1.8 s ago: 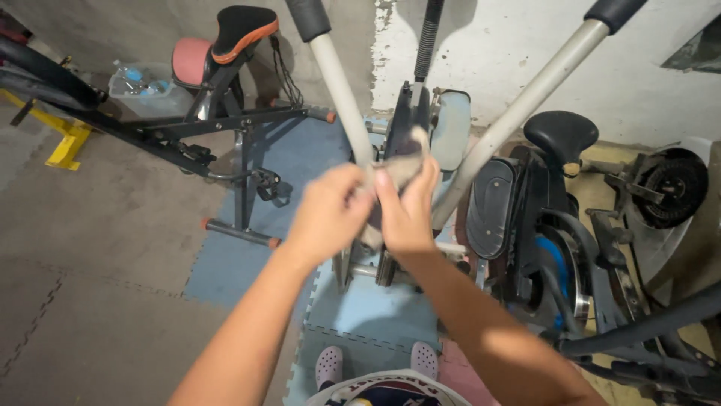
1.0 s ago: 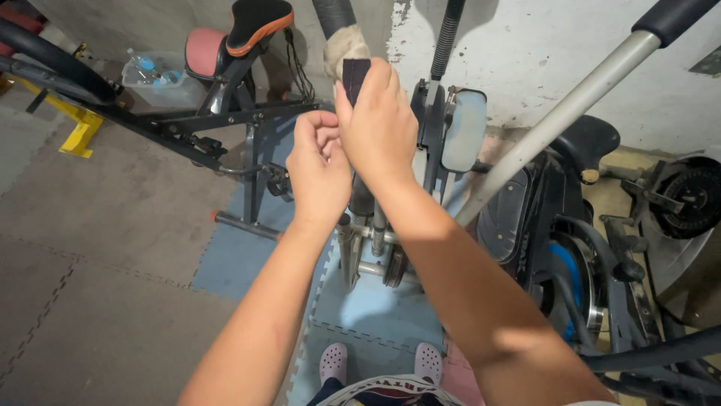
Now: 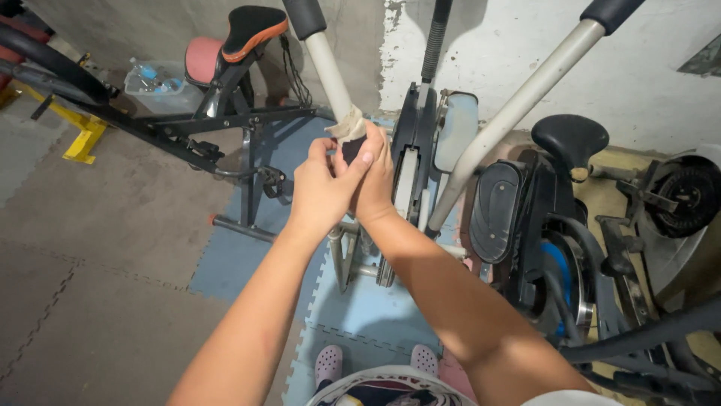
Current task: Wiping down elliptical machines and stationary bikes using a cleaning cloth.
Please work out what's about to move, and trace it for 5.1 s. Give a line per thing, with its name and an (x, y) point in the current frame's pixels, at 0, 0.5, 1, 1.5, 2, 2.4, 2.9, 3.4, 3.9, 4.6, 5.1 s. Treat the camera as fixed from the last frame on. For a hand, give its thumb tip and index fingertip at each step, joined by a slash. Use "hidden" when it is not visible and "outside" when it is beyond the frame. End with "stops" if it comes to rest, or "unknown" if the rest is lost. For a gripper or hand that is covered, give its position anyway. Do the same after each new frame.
beige and dark purple cleaning cloth: (350, 135) (345, 163) (331, 189) (337, 212) (360, 218) (406, 277) (418, 296) (412, 245) (405, 234) (357, 249) (357, 237)
left hand: (371, 154)/(341, 149) (358, 176)/(329, 169) (344, 197)/(316, 194) (343, 224)/(326, 216) (366, 227)/(349, 225) (381, 285)/(383, 274) (393, 292)/(387, 274) (369, 289)/(384, 258) (371, 277)/(388, 247) (341, 270)/(347, 244) (334, 270)/(345, 247)
right hand: (337, 148)/(361, 121) (324, 171)/(351, 152) (314, 194)/(342, 172) (326, 211)/(351, 200) (351, 222)/(382, 209) (413, 268)/(407, 255) (436, 320)/(429, 294) (409, 266)/(420, 245) (407, 243)/(416, 231) (363, 273)/(367, 250) (359, 261)/(357, 246)

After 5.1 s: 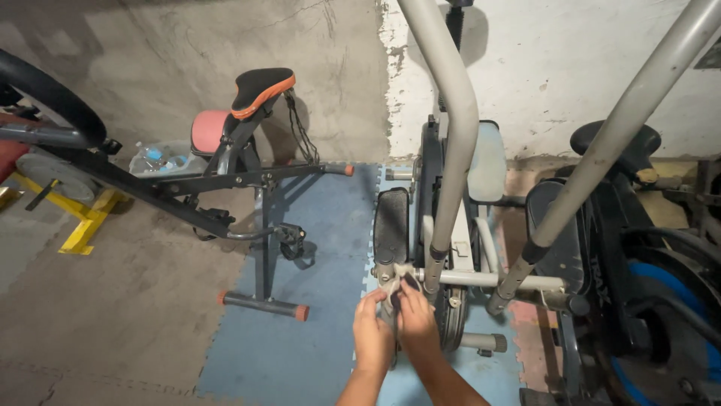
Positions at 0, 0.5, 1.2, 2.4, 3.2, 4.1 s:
beige and dark purple cleaning cloth: (398, 283) (391, 278) (387, 252) (402, 261) (399, 307) (537, 303)
left hand: (376, 327)/(386, 297) (374, 330)/(380, 300) (369, 325)/(373, 291) (370, 323)/(375, 292) (401, 320)/(397, 295) (497, 325)/(512, 293)
right hand: (404, 313)/(399, 294) (399, 298)/(399, 274) (380, 274)/(398, 250) (398, 285)/(399, 287) (399, 336)/(399, 304) (529, 330)/(531, 308)

